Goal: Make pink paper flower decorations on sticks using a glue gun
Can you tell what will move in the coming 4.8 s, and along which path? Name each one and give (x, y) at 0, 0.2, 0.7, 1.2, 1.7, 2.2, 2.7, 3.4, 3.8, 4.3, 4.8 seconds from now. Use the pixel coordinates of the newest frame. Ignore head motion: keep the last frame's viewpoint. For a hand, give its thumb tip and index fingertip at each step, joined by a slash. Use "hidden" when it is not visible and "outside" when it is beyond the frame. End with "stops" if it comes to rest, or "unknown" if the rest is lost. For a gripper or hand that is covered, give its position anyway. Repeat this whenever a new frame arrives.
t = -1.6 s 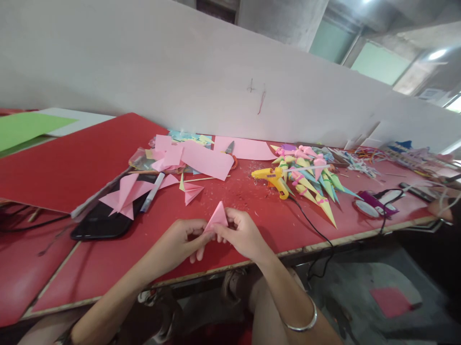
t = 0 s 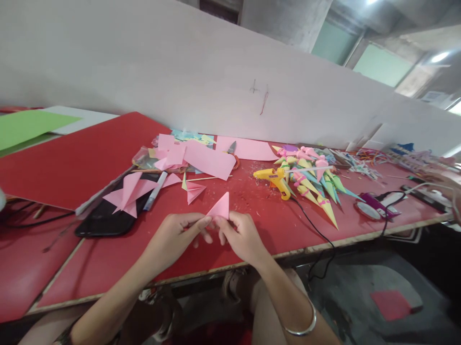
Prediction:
folded pink paper triangle: (220, 208) (218, 206) (211, 215) (213, 211) (203, 201) (213, 213) (217, 218) (209, 214) (212, 216) (213, 215) (201, 206)
folded pink paper triangle: (194, 192) (194, 192) (194, 192) (194, 192) (194, 192) (192, 194) (204, 189) (204, 191) (212, 193) (209, 206) (191, 199)
left hand: (211, 220)/(212, 237) (210, 218)/(206, 238) (212, 221)/(199, 237) (210, 223)/(201, 238) (201, 211)/(193, 228) (206, 222)/(196, 242) (211, 227)/(197, 245) (205, 215)/(204, 225) (209, 219)/(204, 228) (210, 216)/(211, 220) (198, 209)/(199, 217)
right hand: (216, 217)/(220, 236) (220, 215)/(215, 229) (214, 229)/(214, 248) (217, 221)/(216, 240) (218, 207)/(206, 208) (199, 193)/(185, 194) (205, 189)/(198, 192) (201, 195)/(200, 198) (200, 204)/(209, 205) (196, 204)/(215, 217) (203, 210)/(209, 213)

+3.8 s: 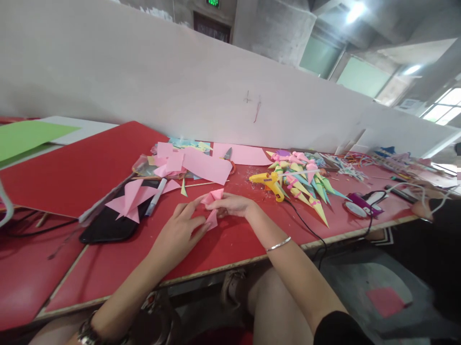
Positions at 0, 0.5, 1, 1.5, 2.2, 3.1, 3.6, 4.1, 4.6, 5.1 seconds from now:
folded pink paper triangle: (212, 219) (213, 218) (201, 210) (208, 214) (206, 212) (202, 215) (203, 213) (190, 201) (195, 202) (201, 208)
folded pink paper triangle: (212, 197) (210, 209) (195, 203) (196, 204) (197, 200) stops
thin wooden stick: (199, 185) (199, 185) (199, 185) (199, 185) (199, 185) (199, 189) (217, 177) (221, 205) (229, 206) (235, 212)
left hand: (209, 222)/(204, 231) (210, 219)/(211, 224) (199, 212)/(199, 221) (202, 218)/(192, 234) (201, 221)/(194, 229) (202, 217)/(203, 218) (201, 213)/(197, 224) (194, 204)/(191, 211) (200, 208)/(196, 215) (204, 214)/(201, 219)
right hand: (201, 208)/(208, 209) (197, 208)/(215, 220) (203, 214)/(209, 217) (205, 206)/(213, 210) (204, 201)/(218, 210) (205, 186)/(199, 190) (223, 178)/(219, 182) (230, 205)/(219, 202) (227, 208)/(213, 202) (206, 217)/(211, 220)

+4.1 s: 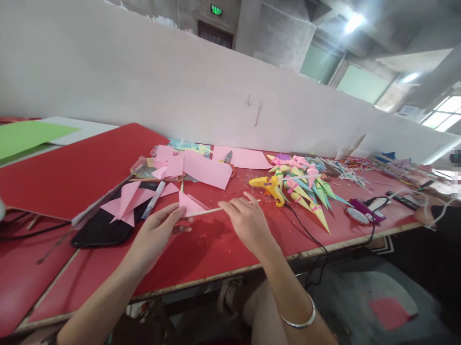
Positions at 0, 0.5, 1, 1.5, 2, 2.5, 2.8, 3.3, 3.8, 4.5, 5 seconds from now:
folded pink paper triangle: (189, 205) (193, 206) (200, 212) (196, 222) (191, 217) (193, 217) (195, 220) stops
thin wooden stick: (220, 209) (229, 210) (234, 217) (238, 216) (241, 207) (237, 212) (233, 217) (237, 215) (237, 217) (234, 219) (234, 221)
left hand: (192, 207)/(189, 215) (199, 212)/(194, 219) (202, 218)/(199, 224) (205, 223)/(205, 230) (204, 221)/(195, 238) (200, 215)/(190, 242) (199, 214)/(201, 237) (207, 219)/(203, 236) (205, 222)/(201, 232) (205, 225)/(195, 248) (204, 222)/(196, 250)
right hand: (230, 210)/(218, 205) (226, 213)/(212, 206) (205, 222)/(210, 224) (207, 226)/(207, 224) (249, 194)/(239, 200) (223, 217)/(216, 208) (213, 225)/(205, 216) (215, 223)/(207, 220) (211, 225)/(212, 228) (207, 230)/(208, 229) (206, 231)/(213, 232)

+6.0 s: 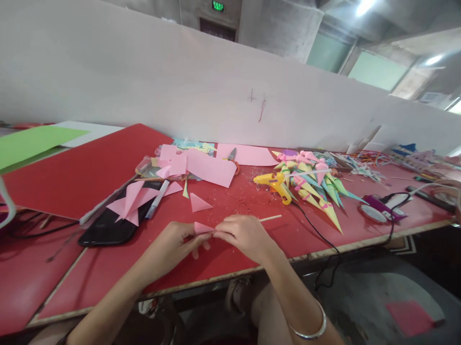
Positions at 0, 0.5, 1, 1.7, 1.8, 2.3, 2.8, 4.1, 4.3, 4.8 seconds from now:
folded pink paper triangle: (202, 228) (195, 220) (205, 230) (202, 234) (204, 235) (202, 236) (213, 240) (211, 239) (214, 233) (201, 183)
thin wooden stick: (242, 224) (240, 216) (244, 228) (244, 227) (246, 228) (245, 227) (249, 236) (244, 231) (242, 229) (252, 213)
left hand: (210, 233)/(208, 249) (206, 221)/(200, 249) (213, 232)/(210, 249) (208, 235)/(197, 255) (207, 234)/(201, 248) (207, 235)/(192, 255) (212, 241)/(204, 244) (214, 244)/(198, 248) (208, 236)/(195, 241) (201, 186)/(193, 188)
right hand: (212, 235)/(219, 240) (210, 226)/(213, 227) (218, 233)/(220, 245) (208, 237)/(216, 239) (211, 235)/(218, 240) (209, 237)/(215, 240) (215, 238)/(219, 253) (215, 240)/(216, 250) (217, 238)/(218, 241) (235, 208)/(237, 216)

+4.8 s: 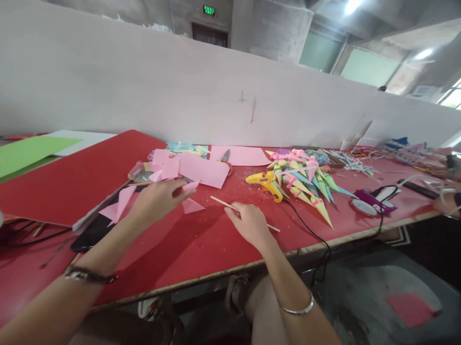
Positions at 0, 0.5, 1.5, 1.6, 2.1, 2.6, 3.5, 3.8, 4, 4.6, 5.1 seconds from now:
folded pink paper triangle: (191, 186) (202, 199) stops
folded pink paper triangle: (192, 206) (194, 211) (206, 225) (208, 225) (206, 212) (196, 213) (194, 220) (191, 221) (191, 221) (195, 222) (191, 218)
thin wooden stick: (244, 214) (237, 218) (229, 222) (229, 223) (226, 214) (232, 213) (234, 217) (234, 221) (234, 223) (233, 226) (234, 227)
left hand: (193, 189)/(185, 191) (194, 207)/(191, 205) (207, 216)/(207, 224) (207, 214)/(205, 223) (206, 213)/(196, 231) (192, 213)/(183, 238) (204, 228)/(182, 243) (200, 229)/(178, 251) (201, 226)/(183, 250) (203, 225)/(187, 256) (198, 218)/(188, 249)
right hand: (227, 209)/(230, 217) (222, 214)/(222, 224) (216, 222)/(213, 225) (217, 222)/(212, 226) (217, 215)/(215, 211) (217, 214)/(213, 214) (208, 223)/(212, 231) (201, 234)/(209, 231) (200, 234)/(210, 236) (205, 230)/(209, 239) (202, 231)/(207, 234)

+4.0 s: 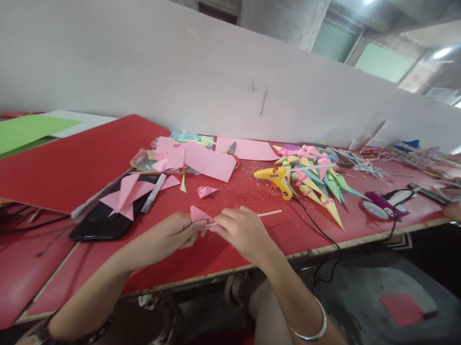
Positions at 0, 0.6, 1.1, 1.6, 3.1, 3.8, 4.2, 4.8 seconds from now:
folded pink paper triangle: (200, 215) (203, 216) (200, 211) (203, 220) (210, 238) (188, 222) (179, 207) (185, 201)
thin wooden stick: (242, 218) (242, 221) (241, 222) (244, 223) (244, 230) (232, 226) (237, 210) (218, 162)
left hand: (209, 221)/(189, 245) (211, 219)/(193, 251) (205, 211)/(194, 244) (213, 221)/(196, 245) unknown
right hand: (207, 228)/(216, 230) (212, 224)/(215, 234) (209, 225)/(213, 228) (213, 225)/(212, 228) (213, 234)/(211, 247) (259, 225)/(265, 245) (289, 217)/(280, 230) (227, 179)/(219, 163)

